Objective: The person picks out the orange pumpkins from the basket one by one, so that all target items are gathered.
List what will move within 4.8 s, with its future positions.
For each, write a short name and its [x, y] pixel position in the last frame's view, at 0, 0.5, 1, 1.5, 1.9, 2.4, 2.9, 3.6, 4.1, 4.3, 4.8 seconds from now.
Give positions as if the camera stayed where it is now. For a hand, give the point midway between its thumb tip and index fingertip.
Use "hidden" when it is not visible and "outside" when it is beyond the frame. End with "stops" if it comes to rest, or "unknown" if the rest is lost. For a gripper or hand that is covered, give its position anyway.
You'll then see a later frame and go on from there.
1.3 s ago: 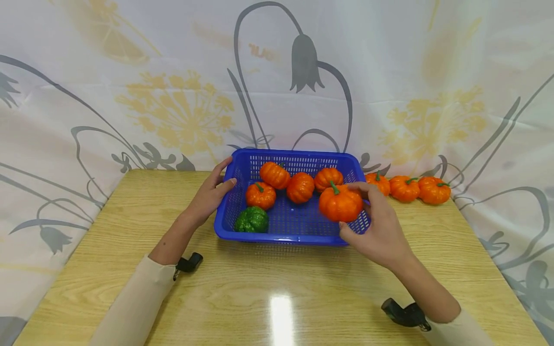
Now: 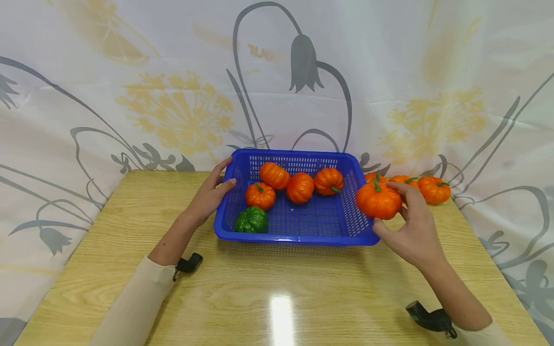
orange pumpkin: [378, 200] [389, 196] [392, 198] [386, 205] [383, 209] [383, 212] [383, 212] [384, 213] stops
right hand: [381, 203] [394, 197] [395, 197] [384, 206] [382, 210] [379, 214] [380, 214] [381, 213] [383, 213] [384, 211] [395, 202]

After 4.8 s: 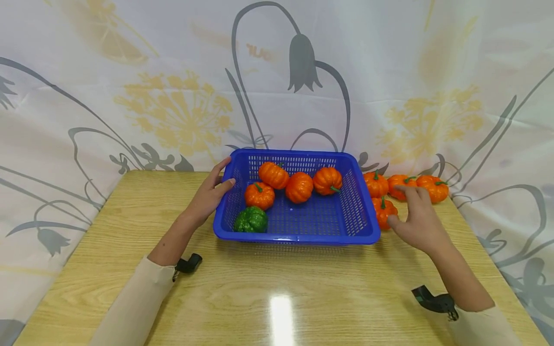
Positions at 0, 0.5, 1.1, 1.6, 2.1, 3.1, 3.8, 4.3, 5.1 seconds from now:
orange pumpkin: [328, 181] [328, 181] [328, 181] [328, 181] [328, 181] [326, 187] [327, 190] [330, 190] [338, 194]
right hand: [394, 201] [378, 193] [356, 184] [340, 176] [328, 183] [325, 184] [323, 191] [326, 190] [336, 194]

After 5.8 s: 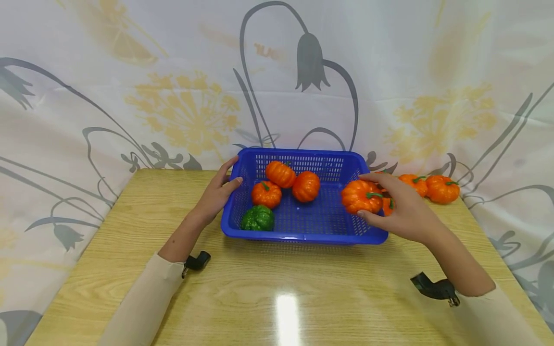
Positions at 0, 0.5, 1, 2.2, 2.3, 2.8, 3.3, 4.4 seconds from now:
orange pumpkin: [361, 198] [380, 201] [397, 203] [426, 205] [426, 207] [425, 213] [423, 214] [428, 214]
right hand: [361, 196] [381, 198] [398, 200] [426, 202] [426, 203] [427, 209] [424, 210] [424, 200]

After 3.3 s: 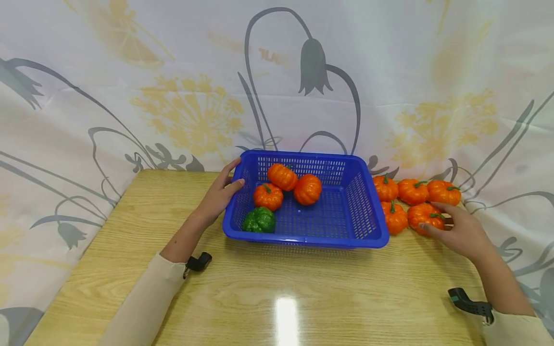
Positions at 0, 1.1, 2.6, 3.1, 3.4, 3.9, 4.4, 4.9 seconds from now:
right hand: [425, 215] [426, 204] [350, 179] [328, 175] [318, 175] [312, 178] [309, 185] [309, 185]

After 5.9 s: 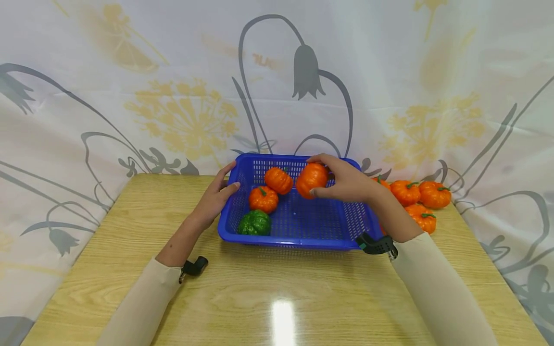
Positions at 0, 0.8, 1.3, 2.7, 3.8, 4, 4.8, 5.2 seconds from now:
orange pumpkin: [313, 181] [332, 194] [360, 203] [421, 206] [456, 207] [457, 209] [451, 219] [450, 220]
right hand: [311, 178] [332, 190] [362, 200] [420, 203] [455, 201] [459, 204] [451, 214] [451, 214]

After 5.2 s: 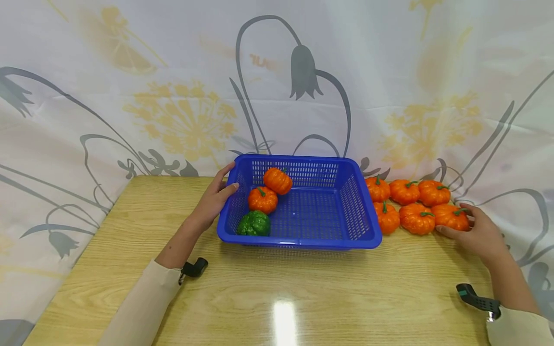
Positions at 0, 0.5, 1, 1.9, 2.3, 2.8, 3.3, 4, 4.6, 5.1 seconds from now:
orange pumpkin: [278, 181] [278, 181] [278, 181] [278, 181] [278, 181] [278, 181] [278, 181] [277, 180] [280, 175] [291, 178]
right hand: [450, 213] [452, 209] [441, 196] [374, 174] [338, 165] [311, 164] [293, 170] [283, 176] [286, 171] [299, 173]

